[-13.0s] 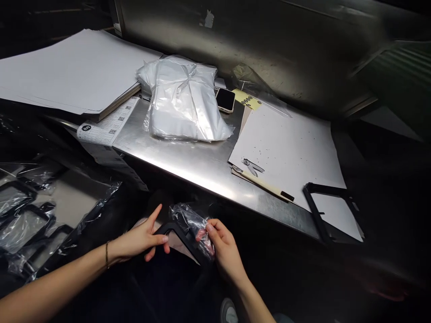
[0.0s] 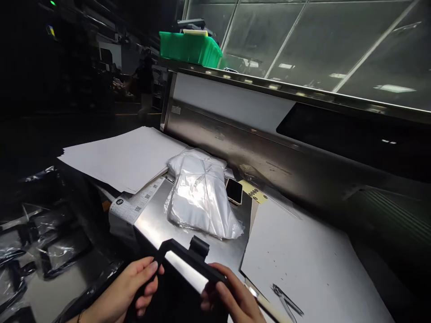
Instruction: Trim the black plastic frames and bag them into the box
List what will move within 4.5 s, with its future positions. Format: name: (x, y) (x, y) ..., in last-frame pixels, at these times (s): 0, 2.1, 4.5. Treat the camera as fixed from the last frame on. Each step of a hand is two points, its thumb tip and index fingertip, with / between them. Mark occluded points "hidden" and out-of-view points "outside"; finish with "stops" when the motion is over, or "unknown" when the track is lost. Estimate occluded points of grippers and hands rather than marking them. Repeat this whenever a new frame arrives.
black plastic frame: (181, 278) outside hidden
left hand: (161, 255)/(164, 273) (117, 320)/outside (149, 297)/(153, 319)

